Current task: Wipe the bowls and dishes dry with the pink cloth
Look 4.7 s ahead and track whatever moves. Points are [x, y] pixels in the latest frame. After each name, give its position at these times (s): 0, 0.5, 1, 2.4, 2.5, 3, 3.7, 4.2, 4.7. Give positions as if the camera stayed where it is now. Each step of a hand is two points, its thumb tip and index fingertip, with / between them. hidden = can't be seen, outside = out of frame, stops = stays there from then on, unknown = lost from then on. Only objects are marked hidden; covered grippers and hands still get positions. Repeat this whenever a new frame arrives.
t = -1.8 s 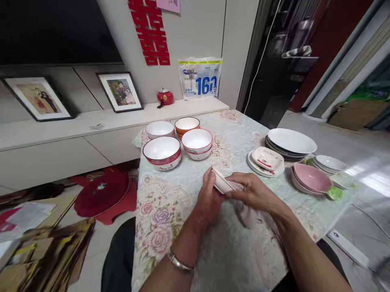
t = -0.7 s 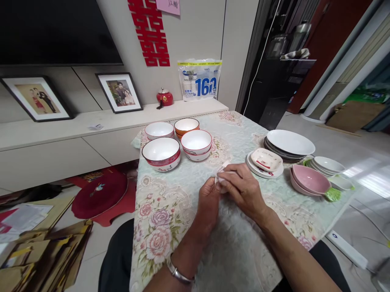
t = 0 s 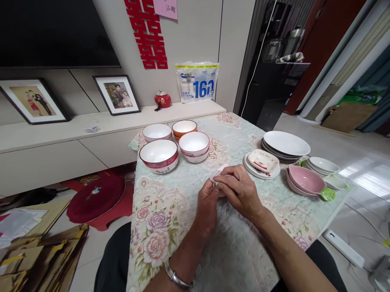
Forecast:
small pink square dish with bear print: [219, 178] [222, 182] [229, 181] [226, 188] [223, 189] [229, 188] [227, 189] [232, 189] [223, 190]
pink cloth: hidden hidden [240, 189] hidden hidden [245, 204] [246, 206] [249, 202] hidden
left hand: [223, 182]/[225, 177] [221, 181]/[224, 186] [235, 196]/[231, 190] [232, 189]/[230, 184] [233, 188]/[230, 184] [241, 200]/[235, 178] [238, 201]/[232, 183] [238, 199]/[231, 185] [237, 196]/[231, 184]
right hand: [221, 181]/[213, 178] [229, 174]/[223, 168] [237, 166]/[232, 164] [232, 174]/[228, 173] [228, 180]/[222, 179] [233, 173]/[228, 174] [231, 176]/[225, 178] [235, 171]/[230, 172] [226, 182]/[218, 182]

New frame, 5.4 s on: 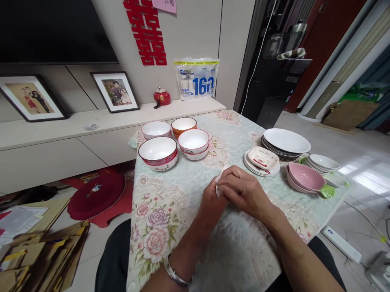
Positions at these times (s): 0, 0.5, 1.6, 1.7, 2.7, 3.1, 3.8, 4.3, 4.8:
small pink square dish with bear print: [220, 183] [219, 179] [221, 178] [223, 186] [234, 181] [221, 184] [226, 184] [222, 184] [222, 177]
pink cloth: hidden hidden hidden hidden [247, 195] [228, 184] [238, 179] [232, 183] [236, 188]
left hand: [236, 189]/[231, 181] [234, 189]/[224, 177] [237, 194]/[230, 179] [238, 197]/[231, 182] [236, 192]/[231, 189] [229, 186]/[227, 188] [231, 189]/[230, 190] [233, 187]/[229, 187] [228, 188]/[227, 179]
right hand: [223, 184]/[218, 189] [225, 188]/[221, 193] [224, 188]/[219, 193] [228, 181]/[222, 183] [242, 164]/[238, 168] [225, 183]/[217, 179] [233, 173]/[228, 173] [226, 179]/[221, 180] [229, 177]/[227, 177]

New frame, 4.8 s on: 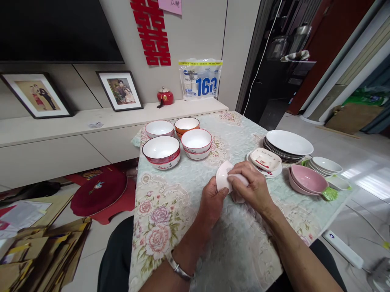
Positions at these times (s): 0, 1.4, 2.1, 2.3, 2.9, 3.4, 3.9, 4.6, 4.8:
small pink square dish with bear print: [224, 177] [235, 179] [222, 174] [218, 177] [221, 180] [222, 180] [221, 180] [225, 175] [227, 178]
pink cloth: [238, 187] [245, 190] [229, 184] [231, 183] [236, 189] [245, 204] [241, 204] [244, 197] [244, 203]
left hand: [230, 188]/[229, 179] [232, 192]/[229, 196] [227, 184]/[227, 183] [222, 180]/[222, 175] [224, 181]/[224, 177] [225, 181]/[225, 177] [224, 181]/[225, 177] [225, 188]/[230, 190] [227, 191]/[232, 193]
right hand: [231, 176]/[229, 176] [245, 164]/[239, 162] [227, 178]/[222, 176] [228, 177]/[222, 173] [234, 178]/[231, 177] [233, 182]/[230, 184] [231, 180]/[228, 180] [240, 165]/[235, 171] [232, 176]/[235, 179]

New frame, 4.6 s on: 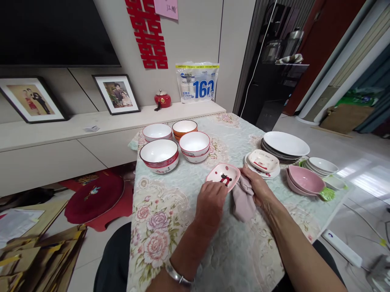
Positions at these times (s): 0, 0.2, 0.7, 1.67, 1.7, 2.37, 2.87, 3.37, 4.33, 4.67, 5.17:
small pink square dish with bear print: [224, 178] [226, 181] [222, 182] [215, 178] [215, 178] [214, 176] [215, 180] [219, 190] [222, 192] [222, 191] [223, 187]
pink cloth: [243, 200] [243, 206] [241, 206] [221, 193] [221, 193] [224, 201] [223, 177] hidden hidden hidden hidden
left hand: [224, 191]/[229, 193] [226, 194]/[231, 196] [223, 183]/[221, 175] [207, 171]/[221, 168] [206, 171]/[221, 169] [203, 168]/[214, 163] [204, 169]/[209, 165] [211, 173]/[219, 172] [216, 178]/[220, 177] [219, 177]/[222, 174] [214, 175]/[221, 170]
right hand: [239, 167]/[234, 174] [231, 179]/[234, 181] [229, 176]/[226, 175] [215, 179]/[210, 177] [213, 181]/[208, 179] [210, 187]/[206, 191] [226, 176]/[221, 176] [224, 172]/[214, 167] [228, 175]/[220, 174] [224, 173]/[219, 169] [227, 171]/[222, 169]

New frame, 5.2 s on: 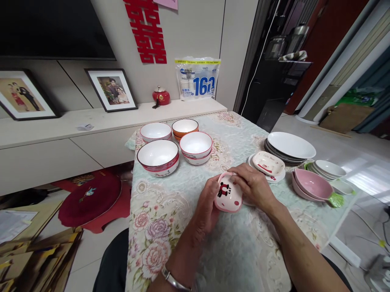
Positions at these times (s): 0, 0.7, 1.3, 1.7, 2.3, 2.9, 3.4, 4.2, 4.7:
small pink square dish with bear print: [228, 193] [221, 188] [220, 191] [219, 186] [219, 185] [210, 181] [233, 167] [268, 161] [265, 160]
pink cloth: hidden [240, 201] [221, 177] [217, 199] [223, 197] [249, 213] stops
left hand: [219, 181]/[225, 175] [209, 178]/[219, 173] [210, 176]/[222, 174] [211, 177]/[217, 171] [217, 182]/[215, 172] [194, 176]/[207, 168] [213, 180]/[214, 171] [223, 184]/[223, 180] [214, 182]/[216, 179]
right hand: [232, 176]/[226, 174] [227, 177]/[224, 174] [225, 180]/[218, 178] [218, 196]/[211, 199] [225, 190]/[221, 193] [225, 188]/[225, 190] [241, 178]/[239, 183] [273, 169]/[270, 171] [259, 170]/[257, 164]

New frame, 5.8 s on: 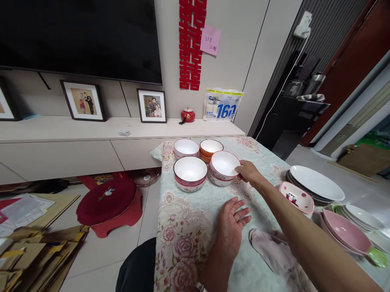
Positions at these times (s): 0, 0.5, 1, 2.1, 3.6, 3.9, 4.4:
pink cloth: [272, 250] [272, 250] [266, 249] hidden [257, 247] [258, 250] [258, 256]
white bowl with thin pink rim: hidden [251, 189] [250, 203] [259, 208] [252, 204] [254, 206] [254, 209]
left hand: [233, 200]/[238, 198] [236, 198]/[237, 189] [248, 208]/[233, 191] [262, 220]/[242, 192] [248, 206]/[236, 193] [255, 215]/[235, 193] [246, 207]/[236, 194]

